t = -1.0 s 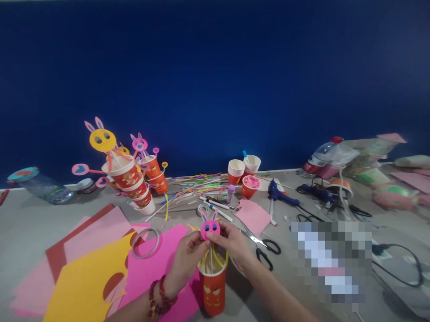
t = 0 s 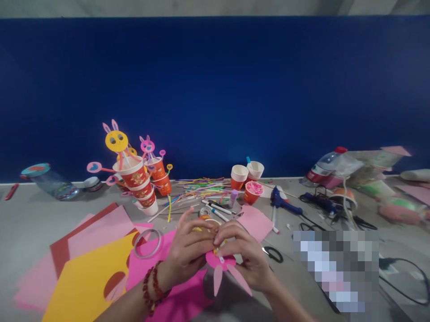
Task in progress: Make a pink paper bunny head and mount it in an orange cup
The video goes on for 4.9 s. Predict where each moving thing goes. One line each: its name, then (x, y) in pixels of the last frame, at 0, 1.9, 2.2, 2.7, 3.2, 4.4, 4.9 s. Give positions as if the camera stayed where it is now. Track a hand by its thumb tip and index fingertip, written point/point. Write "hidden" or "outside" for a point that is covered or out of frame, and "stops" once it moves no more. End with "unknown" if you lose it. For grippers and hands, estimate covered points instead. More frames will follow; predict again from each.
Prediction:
orange paper cup with pink bunny head: (214, 238) (211, 255) (183, 234) (181, 227) (179, 224) stops
left hand: (211, 248)/(221, 248) (216, 265)/(209, 236) (182, 232)/(182, 225) (179, 225)/(177, 220) (173, 228)/(173, 215) (176, 233)/(170, 214) (174, 231)/(168, 215)
right hand: (222, 261)/(217, 259) (218, 226)/(222, 232) (217, 227)/(214, 233) (242, 214)/(242, 218) (215, 259)/(211, 259) (250, 226)/(250, 218) (248, 227)/(250, 225)

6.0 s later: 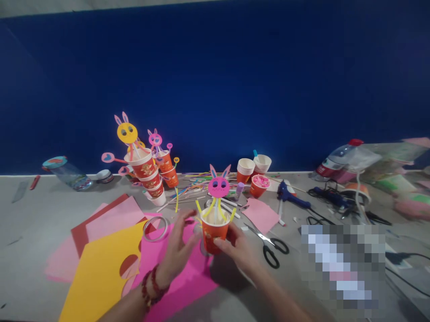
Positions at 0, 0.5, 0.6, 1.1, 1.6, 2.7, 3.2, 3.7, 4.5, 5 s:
orange paper cup with pink bunny head: (215, 232) (212, 243) (213, 243) (215, 242) (216, 240) (223, 232) (195, 213) (188, 205) (197, 205) (197, 205)
left hand: (199, 229)/(197, 211) (212, 199)/(216, 192) (213, 199)/(217, 193) (212, 197)/(216, 193) (216, 197)/(217, 194) (207, 207)/(201, 184) (196, 211)/(191, 198) (187, 202)/(181, 193) (179, 235)/(172, 227) unknown
right hand: (214, 239)/(213, 223) (214, 250)/(209, 230) (214, 250)/(208, 230) (217, 247)/(211, 230) (218, 244)/(211, 226) (225, 236)/(218, 224) (209, 241)/(207, 227) (209, 287)/(205, 258) (219, 284)/(212, 264) (221, 283)/(214, 263)

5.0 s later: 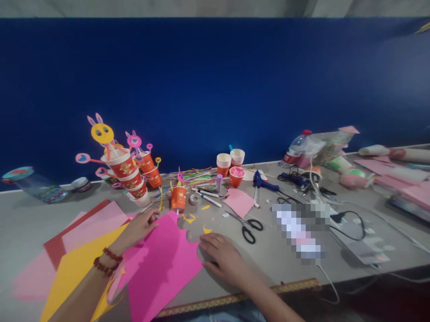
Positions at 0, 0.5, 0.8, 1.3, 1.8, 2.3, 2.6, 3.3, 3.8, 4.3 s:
large magenta paper sheet: (161, 262) (160, 264) (159, 264) (156, 273) (161, 280) (163, 276) (170, 258) (148, 241) (162, 279) (186, 280)
right hand: (204, 263)/(198, 247) (204, 265)/(198, 249) (205, 265)/(198, 250) (201, 259)/(195, 244) (188, 233)/(185, 228) (190, 230)/(188, 226) (198, 221)/(196, 222) (207, 255)/(199, 237) (198, 247)/(195, 221) (213, 246)/(208, 237)

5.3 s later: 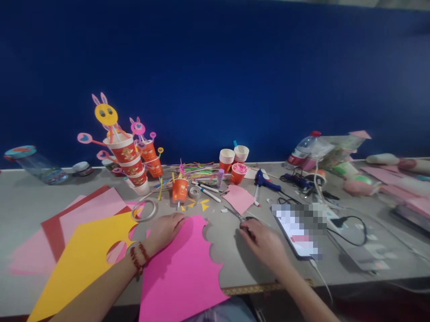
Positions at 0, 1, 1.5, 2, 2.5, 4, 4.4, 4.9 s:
large magenta paper sheet: (178, 271) (191, 274) (193, 272) stops
black-handled scissors: (243, 221) (241, 245) (222, 244) (220, 241) (219, 240) (216, 237) stops
left hand: (184, 220)/(185, 223) (192, 221)/(187, 227) (195, 223)/(190, 229) stops
right hand: (243, 231)/(241, 231) (242, 257)/(251, 253) (223, 253)/(237, 254) (220, 251)/(235, 254) (220, 252)/(236, 253) (219, 251)/(234, 256) (219, 251)/(235, 255) (219, 251)/(235, 250)

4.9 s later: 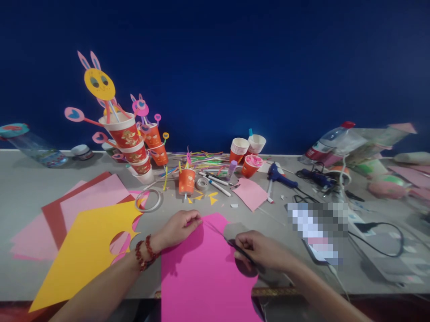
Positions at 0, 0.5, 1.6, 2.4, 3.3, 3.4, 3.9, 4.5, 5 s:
large magenta paper sheet: (204, 273) (202, 269) (171, 258) (161, 246) (159, 234) stops
black-handled scissors: (231, 242) (230, 240) (261, 224) (270, 226) stops
left hand: (202, 220)/(199, 227) (202, 219)/(197, 227) (183, 206)/(184, 210) (171, 200)/(173, 198) (219, 209)/(214, 210) (219, 210)/(214, 210) (218, 210)/(218, 210) (217, 210)/(219, 211) (223, 213)/(220, 211)
right hand: (231, 253)/(250, 253) (226, 246)/(244, 247) (251, 223)/(261, 230) (234, 220)/(227, 212) (226, 209)/(227, 212) (226, 210)/(226, 211) (227, 210)/(226, 211) (231, 213)/(225, 216) (226, 208)/(227, 215)

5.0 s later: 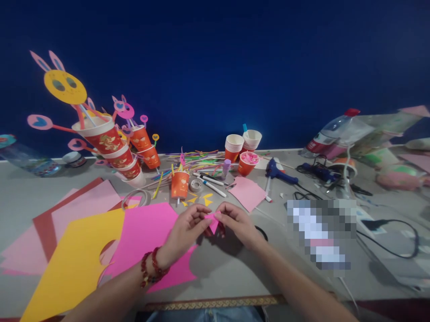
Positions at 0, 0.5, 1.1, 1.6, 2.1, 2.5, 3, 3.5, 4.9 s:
black-handled scissors: (261, 233) (261, 233) (261, 233) (261, 233) (246, 230) (250, 231) (250, 231) (225, 244) (222, 236)
left hand: (213, 219)/(210, 215) (213, 217)/(209, 221) (212, 218)/(210, 225) (214, 218)/(211, 226) (212, 218)/(207, 221) (212, 220)/(205, 221) (209, 217)/(201, 219) (206, 218)/(201, 221) (206, 215)/(199, 218)
right hand: (216, 213)/(218, 219) (214, 214)/(220, 222) (210, 218)/(217, 225) (213, 216)/(223, 227) (240, 212)/(246, 224) (255, 237)/(256, 235) (252, 234)/(253, 236) (230, 257)/(229, 247) (218, 243)/(231, 245)

